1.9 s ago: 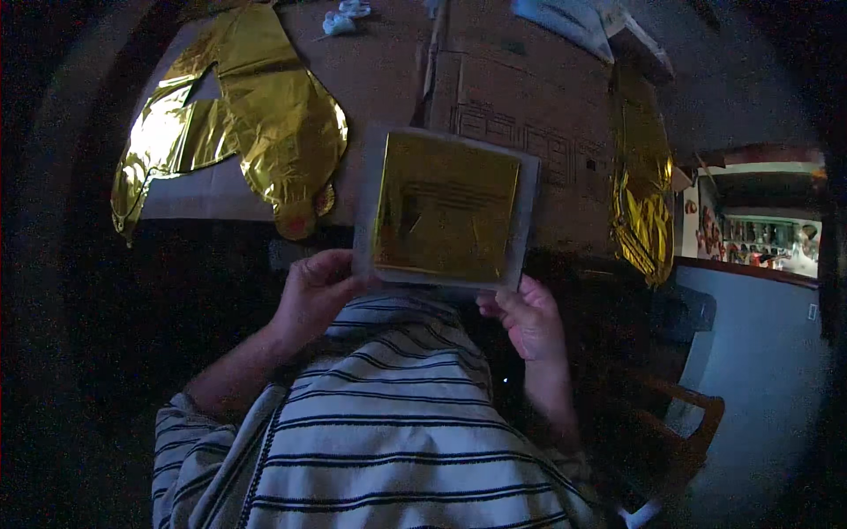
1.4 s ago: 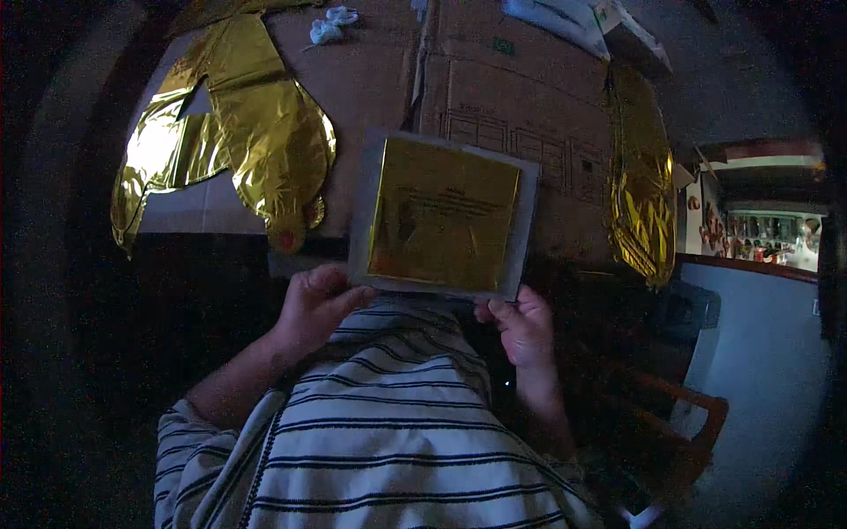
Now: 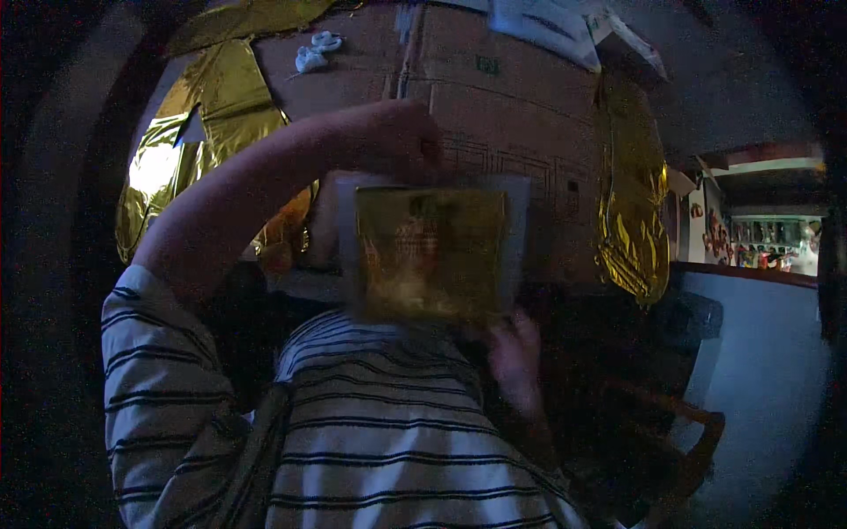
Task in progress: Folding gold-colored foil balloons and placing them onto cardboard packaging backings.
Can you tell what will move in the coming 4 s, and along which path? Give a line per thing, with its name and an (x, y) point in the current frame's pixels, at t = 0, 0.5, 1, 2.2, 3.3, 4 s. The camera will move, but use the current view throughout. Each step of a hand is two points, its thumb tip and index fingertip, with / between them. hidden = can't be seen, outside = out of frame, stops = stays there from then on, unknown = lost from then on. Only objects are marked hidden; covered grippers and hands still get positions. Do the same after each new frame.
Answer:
clear packet with folded gold balloon and card backing: (431, 251) (424, 258) (424, 262) (449, 236) (456, 206) (458, 201)
left hand: (437, 179)/(430, 162) (429, 185)/(415, 176) (415, 187)/(408, 184) (358, 297)/(363, 265) (394, 268)/(394, 229) (388, 265)/(394, 239)
right hand: (492, 316)/(488, 299) (492, 314)/(485, 301) (495, 320)/(488, 307) (495, 314)/(495, 299) (505, 288)/(537, 267) (506, 271)/(517, 248)

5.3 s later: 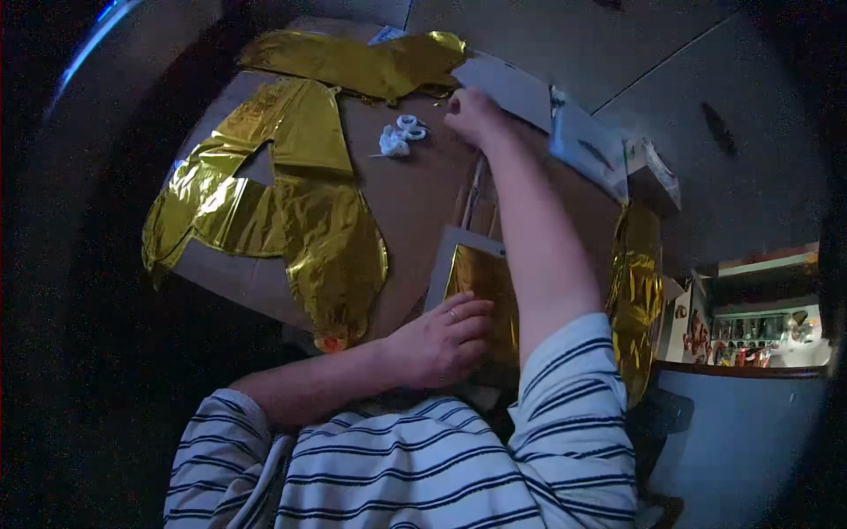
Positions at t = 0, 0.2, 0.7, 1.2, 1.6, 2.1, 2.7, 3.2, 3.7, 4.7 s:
clear packet with folded gold balloon and card backing: (479, 288) (496, 301) (507, 308) (507, 314) (508, 313) (504, 301) (501, 302) (503, 303) (508, 314) (497, 309)
thin clear plastic straw: hidden (482, 130) (525, 384) (545, 339) (546, 336) hidden hidden hidden hidden hidden
left hand: (466, 366)/(480, 344) (462, 368)/(477, 348) (469, 365)/(485, 350) (469, 370)/(489, 356) (471, 363)/(496, 350) (504, 374)/(525, 363) (501, 370)/(518, 365) (502, 365)/(515, 364) (508, 381)/(518, 375) (394, 398)/(392, 379)
right hand: (446, 113)/(453, 103) (485, 140)/(491, 134) (538, 402)/(546, 399) (535, 371)/(545, 360) (545, 368)/(553, 357) (535, 389)/(548, 377) (538, 387)/(545, 381) (542, 386)/(550, 379) (493, 515)/(502, 507) (533, 385)/(537, 375)

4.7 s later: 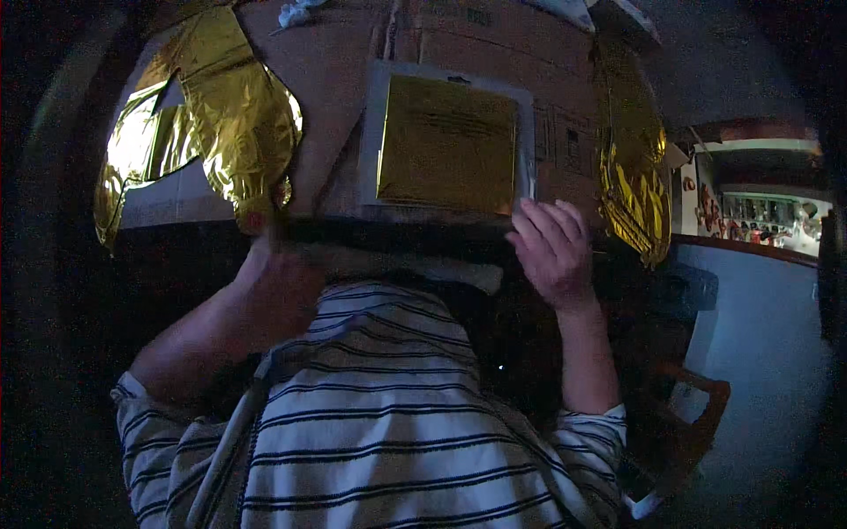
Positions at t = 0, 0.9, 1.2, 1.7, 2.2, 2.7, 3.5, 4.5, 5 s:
clear packet with folded gold balloon and card backing: (447, 143) (453, 151) (456, 147) (476, 164) (461, 205) (458, 209) (623, 291) hidden hidden
left hand: (343, 273)/(335, 251) (368, 208)/(359, 188) (350, 181)/(348, 146) (437, 229)/(468, 186) (350, 227)/(348, 172) (373, 233)/(359, 176) (385, 311)/(416, 268) (258, 234)/(260, 212) (251, 229)/(255, 199)
right hand: (519, 233)/(518, 215) (523, 215)/(534, 211) (524, 206)/(545, 196) (514, 253)/(529, 251) (508, 287)/(500, 277) (549, 268)/(539, 253) (638, 323)/(638, 320) (652, 279)/(656, 280) (328, 184)/(308, 167)

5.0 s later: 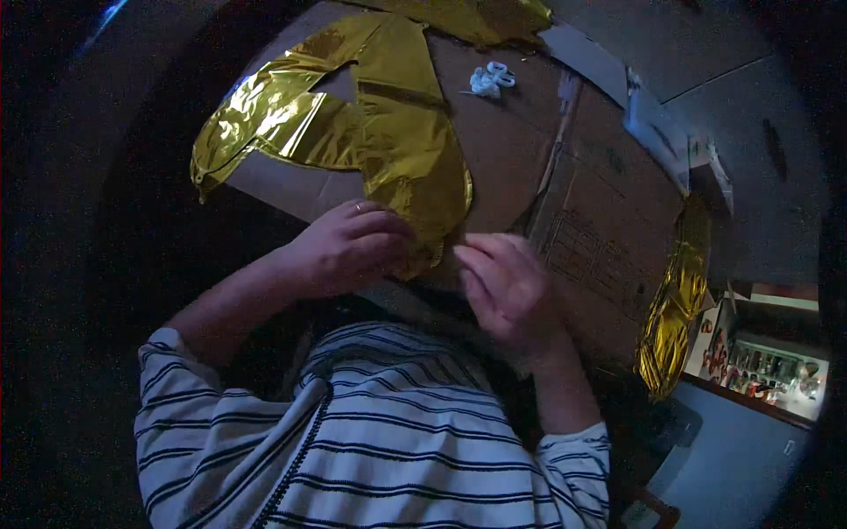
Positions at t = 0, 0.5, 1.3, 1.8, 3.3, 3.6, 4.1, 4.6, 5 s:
gold foil letter A balloon: (371, 132) (366, 115) (351, 123) (332, 132) (202, 136) (117, 206) (503, 198) (636, 316) (617, 253)
left hand: (381, 269)/(401, 247) (399, 177)/(392, 175) (372, 101)/(370, 59) (267, 67)/(267, 66) (110, 167)/(112, 162) (85, 206)/(83, 188) (417, 228)/(442, 99) (636, 241)/(640, 135) (512, 195)/(551, 140)
right hand: (472, 269)/(467, 251) (422, 260)/(423, 240) (399, 131)/(402, 93) (397, 132)/(402, 86) (294, 144)/(291, 103) (292, 143)/(293, 99) (652, 161)/(579, 74) (742, 282)/(719, 211) (640, 185)/(640, 160)

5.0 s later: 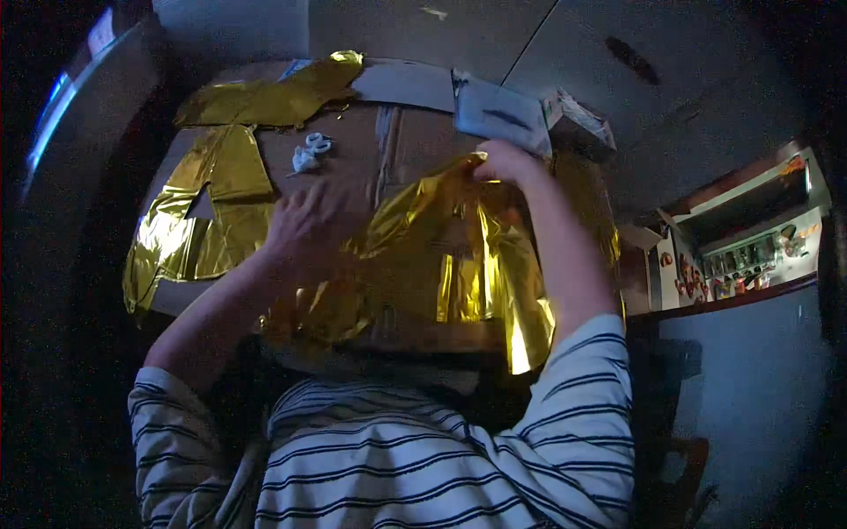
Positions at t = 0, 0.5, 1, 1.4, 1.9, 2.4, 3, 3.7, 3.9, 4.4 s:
gold foil letter A balloon: (457, 251) (346, 248) stops
long gold foil balloon: (589, 218) (589, 218) (561, 243) (570, 240) (729, 305) (457, 256) (429, 228) stops
gold foil number balloon: (271, 99) (271, 99) (271, 99) (271, 99) (271, 99) (271, 99) (271, 99) (267, 100) (266, 101) (306, 106)
left hand: (336, 247)/(348, 193) (379, 249)/(396, 208) (520, 208)/(533, 197) (555, 201)/(554, 187) (647, 236)/(635, 212) (422, 256)/(417, 238) (316, 99)/(309, 102) (337, 96)/(331, 87) (336, 97)/(317, 90) (313, 72)/(311, 81)
right hand: (479, 180)/(475, 158) (492, 193)/(499, 172) (562, 166)/(572, 175) (586, 179)/(587, 176) (708, 220)/(713, 215) (457, 122)/(465, 123) (411, 107)/(420, 110) (346, 88)/(343, 85) (350, 88)/(344, 86) (345, 105)/(344, 101)

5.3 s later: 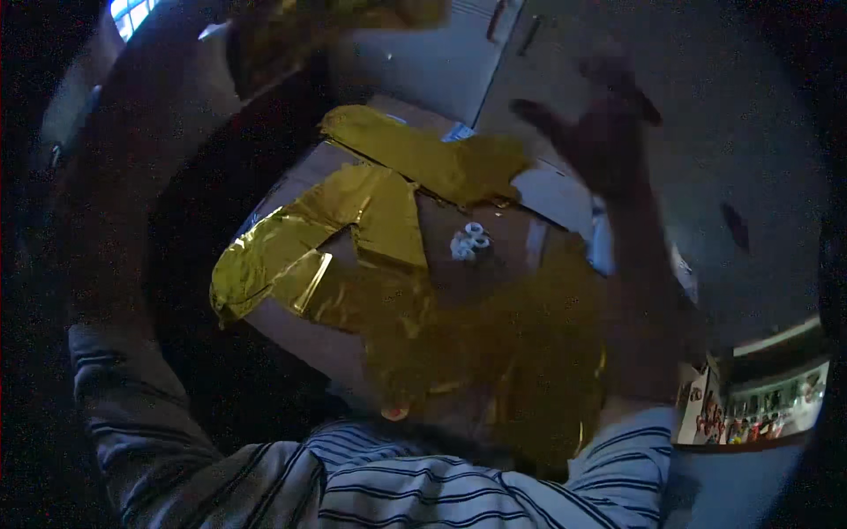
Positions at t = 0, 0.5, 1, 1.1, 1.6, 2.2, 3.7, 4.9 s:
gold foil number balloon: (311, 26) (676, 306) (630, 517) (631, 475) (655, 451) (536, 358) (544, 377) (541, 361)
left hand: (318, 56)/(318, 62) (631, 260)/(592, 253) (618, 349)/(601, 328) (621, 311)/(610, 310) (614, 288)/(608, 310) (562, 268)/(565, 244) (500, 381)/(522, 356) (503, 367)/(525, 347)
right hand: (522, 97)/(562, 37) (741, 261)/(762, 215) (673, 488)/(692, 477) (661, 473)/(678, 461) (690, 458)/(705, 441) (565, 422)/(564, 413) (560, 456)/(543, 451) (560, 437)/(554, 445)

